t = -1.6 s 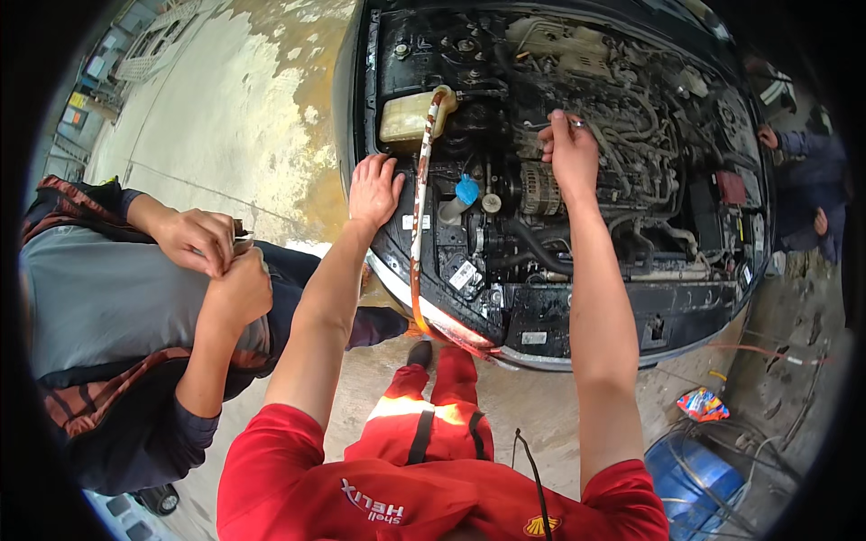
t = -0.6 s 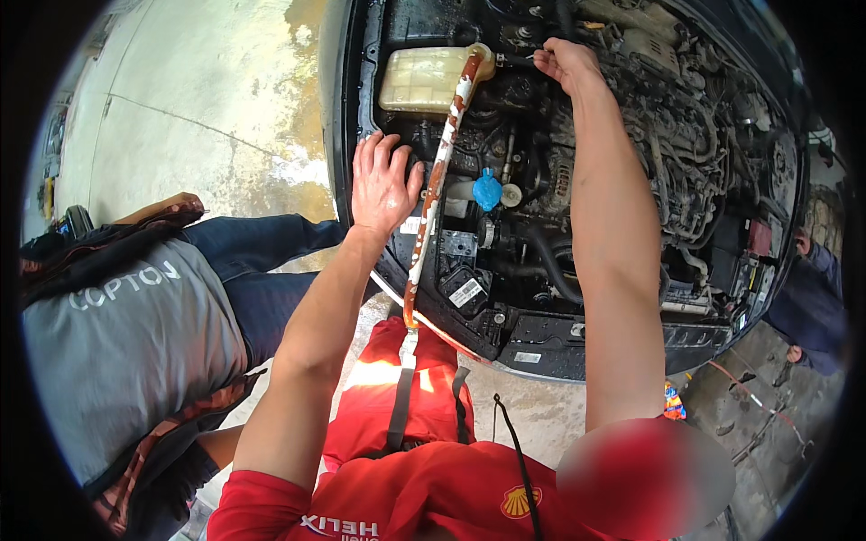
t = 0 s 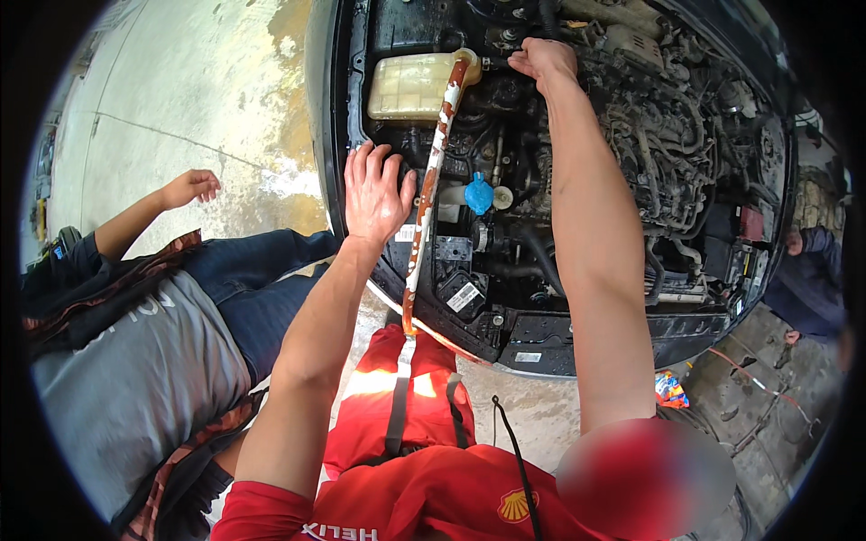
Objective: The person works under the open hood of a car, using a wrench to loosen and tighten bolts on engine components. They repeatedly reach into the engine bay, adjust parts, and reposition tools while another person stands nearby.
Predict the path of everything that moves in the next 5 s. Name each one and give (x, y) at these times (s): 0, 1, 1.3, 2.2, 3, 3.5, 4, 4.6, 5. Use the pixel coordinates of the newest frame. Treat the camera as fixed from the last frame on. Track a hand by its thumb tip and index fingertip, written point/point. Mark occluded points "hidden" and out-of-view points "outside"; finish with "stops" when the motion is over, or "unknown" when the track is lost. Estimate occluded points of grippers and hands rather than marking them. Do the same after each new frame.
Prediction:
silver ring wrench: (520, 55) hidden hidden hidden hidden hidden (496, 33) (513, 32) (539, 42)
right hand: (525, 43)/(522, 47) (525, 49)/(526, 46) (514, 40)/(517, 43) (520, 53)/(541, 65) (504, 29)/(508, 32) (484, 30)/(485, 28) (485, 34)/(495, 42) (502, 30)/(500, 47) (519, 36)/(511, 48)

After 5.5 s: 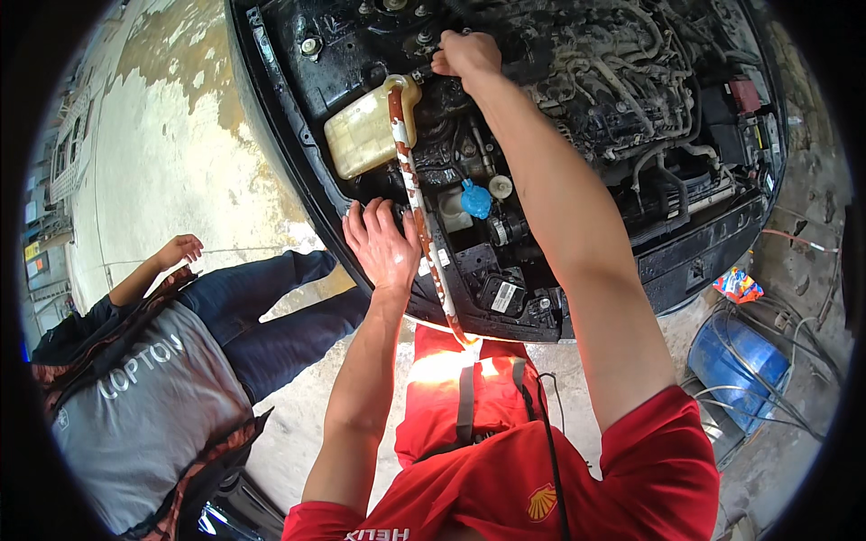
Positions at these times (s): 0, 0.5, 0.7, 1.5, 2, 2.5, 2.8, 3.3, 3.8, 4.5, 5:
silver ring wrench: (463, 34) (432, 27) (466, 31) hidden hidden (436, 35) (427, 38) (413, 44) (398, 51) hidden hidden
right hand: (444, 36)/(441, 49) (420, 33)/(428, 54) (448, 31)/(444, 52) (453, 38)/(448, 46) (459, 34)/(452, 41) (423, 41)/(426, 53) (409, 30)/(419, 37) (456, 36)/(448, 48) (394, 54)/(407, 59) (463, 17)/(451, 40) (473, 26)/(456, 47)

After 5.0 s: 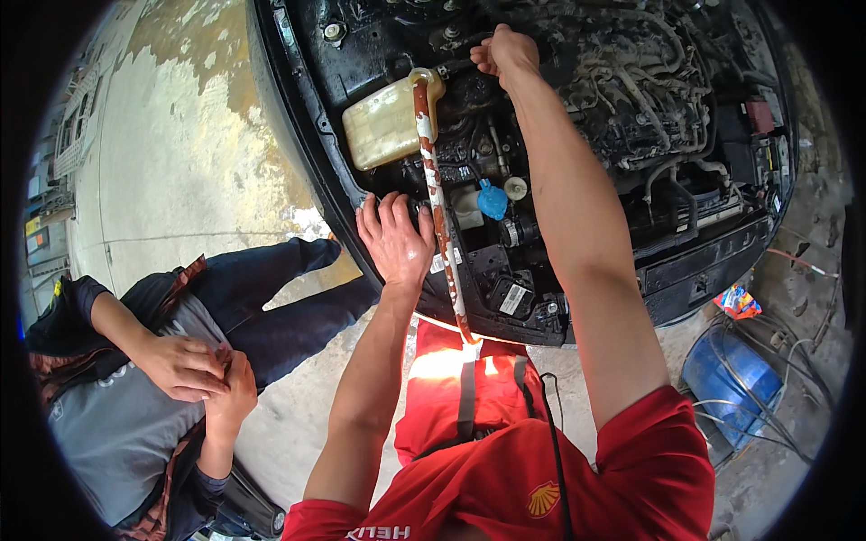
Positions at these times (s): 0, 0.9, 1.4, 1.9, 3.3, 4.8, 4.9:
silver ring wrench: hidden hidden (488, 24) hidden (453, 102) (510, 470) (509, 465)
orange and white water hose: (438, 210) (438, 210) (438, 210) (438, 210) (461, 207) (543, 400) (543, 400)
right hand: (500, 25)/(481, 44) (497, 27)/(480, 43) (471, 15)/(468, 42) (499, 26)/(485, 43) (421, 105)/(461, 101) (535, 477)/(527, 466) (532, 472)/(523, 461)

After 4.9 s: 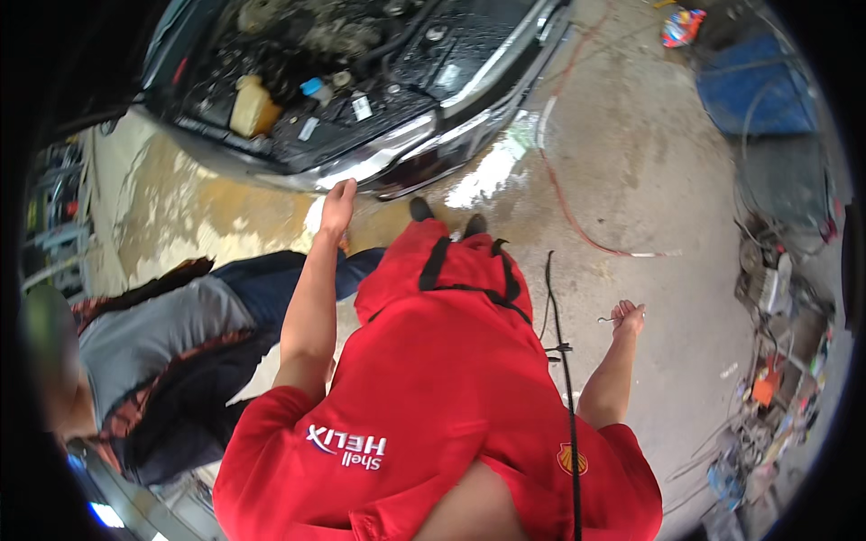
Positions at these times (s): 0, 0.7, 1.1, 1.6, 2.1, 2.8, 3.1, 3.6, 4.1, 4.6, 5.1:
silver ring wrench: (618, 316) (581, 138) (384, 80) (298, 88) (309, 88) (306, 82) (303, 77) (335, 75) (386, 66) (386, 92) (379, 107)
left hand: (350, 181)/(353, 183) (270, 200)/(302, 185) (262, 140)/(261, 137) (258, 73)/(262, 64) (262, 75)/(264, 71) (264, 77)/(268, 71) (265, 77)/(269, 72) (266, 74)/(270, 76) (263, 76)/(267, 73) (265, 75)/(270, 72) (271, 75)/(274, 70)
right hand: (647, 305)/(629, 300) (602, 133)/(587, 135) (394, 62)/(388, 77) (308, 71)/(304, 85) (323, 74)/(316, 87) (318, 69)/(310, 82) (315, 64)/(307, 76) (344, 66)/(340, 74) (390, 70)/(392, 70) (379, 107)/(394, 95) (372, 125)/(385, 114)

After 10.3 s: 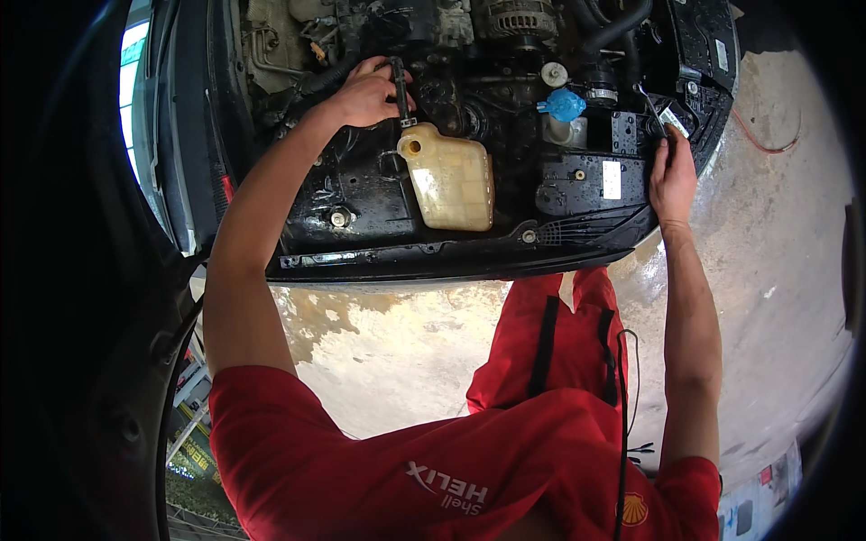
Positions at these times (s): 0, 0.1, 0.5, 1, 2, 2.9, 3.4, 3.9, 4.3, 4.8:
left hand: (400, 115)/(407, 106) (401, 112)/(405, 106) (400, 110)/(402, 102) (395, 111)/(398, 106) (384, 85)/(384, 70) (392, 104)/(384, 88) (396, 104)/(392, 86) (397, 110)/(389, 92) (423, 92)/(410, 70) (437, 95)/(423, 65)

